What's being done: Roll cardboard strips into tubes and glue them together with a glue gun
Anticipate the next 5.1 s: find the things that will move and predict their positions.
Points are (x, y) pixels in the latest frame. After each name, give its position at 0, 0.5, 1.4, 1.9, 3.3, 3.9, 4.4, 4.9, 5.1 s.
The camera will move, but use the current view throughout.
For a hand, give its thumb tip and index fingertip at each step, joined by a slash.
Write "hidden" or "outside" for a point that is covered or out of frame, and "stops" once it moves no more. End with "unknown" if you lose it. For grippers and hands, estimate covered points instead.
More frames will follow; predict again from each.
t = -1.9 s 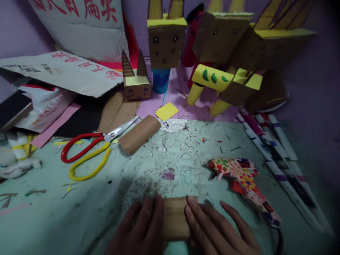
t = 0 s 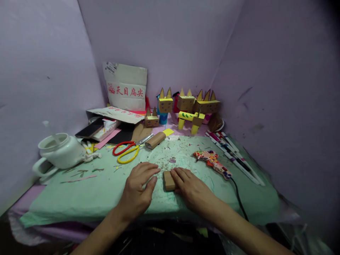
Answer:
flattened brown cardboard tube: (169, 181) (189, 167) (176, 174) (177, 172) (177, 172) (171, 176) (176, 168) stops
left hand: (153, 175)/(160, 171) (150, 151)/(155, 150) (179, 172)/(171, 154) (166, 160)/(165, 158) (168, 185)/(174, 171) (156, 177)/(156, 168) (168, 171)/(167, 161) (167, 168)/(166, 162) (166, 168)/(166, 162)
right hand: (178, 187)/(170, 172) (193, 159)/(180, 152) (179, 167)/(166, 170) (179, 166)/(170, 162) (184, 174)/(174, 164) (182, 179)/(185, 172) (185, 171)/(184, 159) (183, 169)/(181, 159) (181, 163)/(181, 159)

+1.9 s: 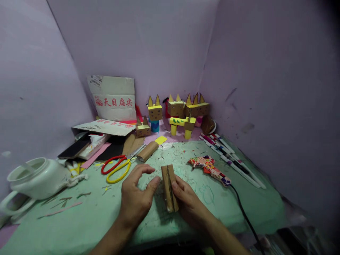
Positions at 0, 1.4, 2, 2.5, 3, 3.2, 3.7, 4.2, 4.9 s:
flattened brown cardboard tube: (170, 188) (171, 188) (165, 191) (170, 181) (170, 178) (169, 178) (168, 176) (162, 166) (172, 184)
left hand: (157, 176)/(155, 173) (162, 205)/(167, 187) (148, 195)/(148, 185) (162, 186)/(160, 174) (161, 182)/(160, 175) (160, 182)/(160, 175) (162, 168)/(160, 167) (156, 164)/(158, 164) (159, 170)/(158, 164)
right hand: (171, 182)/(162, 177) (177, 191)/(167, 178) (178, 193)/(181, 185) (181, 184)/(179, 170) (179, 180)/(176, 169) (176, 174)/(176, 169) (178, 172)/(179, 163) (180, 174)/(182, 159) (175, 179)/(165, 168)

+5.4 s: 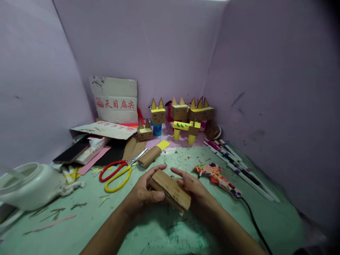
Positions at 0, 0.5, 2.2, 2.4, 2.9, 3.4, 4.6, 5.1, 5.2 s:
flattened brown cardboard tube: (170, 191) (170, 178) (161, 176) stops
floral patterned glue gun: (216, 176) (216, 176) (194, 181) (192, 181) (189, 185) (194, 183) (193, 182) (191, 183) (189, 185)
left hand: (165, 196)/(164, 166) (166, 181)/(160, 171) (161, 185)/(154, 171) (163, 184)/(154, 170) stops
right hand: (183, 175)/(170, 170) (184, 187)/(180, 169) (192, 193)/(186, 181) (189, 194)/(183, 180) (185, 200)/(179, 183) (192, 197)/(186, 189) (190, 197)/(183, 186) (188, 198)/(182, 186) (185, 201)/(179, 188)

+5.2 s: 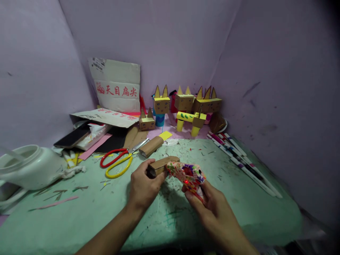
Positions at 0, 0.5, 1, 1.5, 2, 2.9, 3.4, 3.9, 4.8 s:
flattened brown cardboard tube: (162, 166) (164, 167) (176, 177) (177, 184) (175, 184) (177, 186) (163, 162) (160, 161) (157, 159)
floral patterned glue gun: (190, 176) (212, 158) (207, 159) stops
left hand: (165, 171)/(156, 161) (163, 169)/(156, 163) (171, 181)/(166, 170) (170, 188)/(173, 179) (169, 189)/(172, 183) (175, 186)/(173, 177) (164, 160)/(162, 156) (160, 158)/(160, 157) (155, 157)/(152, 153)
right hand: (186, 191)/(180, 178) (211, 165)/(207, 167) (185, 186)/(185, 166) (183, 190)/(181, 180) (182, 192)/(179, 184) (194, 181)/(185, 179) unknown

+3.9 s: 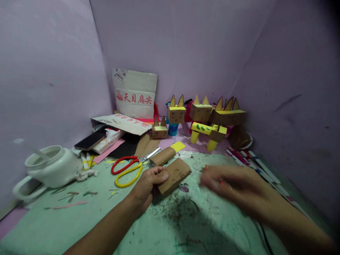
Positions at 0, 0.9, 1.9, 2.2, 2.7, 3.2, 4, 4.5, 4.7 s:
flattened brown cardboard tube: (173, 176) (169, 175) (200, 205) (202, 208) (190, 195) (199, 212) (207, 221) (204, 222) (204, 222)
small yellow paper piece: (178, 147) (178, 147) (178, 147) (178, 147) (194, 221) (203, 232) (203, 232) hidden hidden
left hand: (173, 175)/(172, 171) (168, 173)/(164, 166) (197, 207)/(195, 192) (198, 213)/(193, 196) (188, 200)/(182, 187) (190, 216)/(192, 204) (193, 223)/(203, 214) (192, 223)/(201, 216) (191, 223)/(199, 216)
right hand: (202, 174)/(196, 165) (198, 167)/(196, 171) (235, 204)/(226, 185) (224, 204)/(212, 189) (216, 224)/(205, 202) (238, 211)/(230, 202) (215, 227)/(209, 216) stops

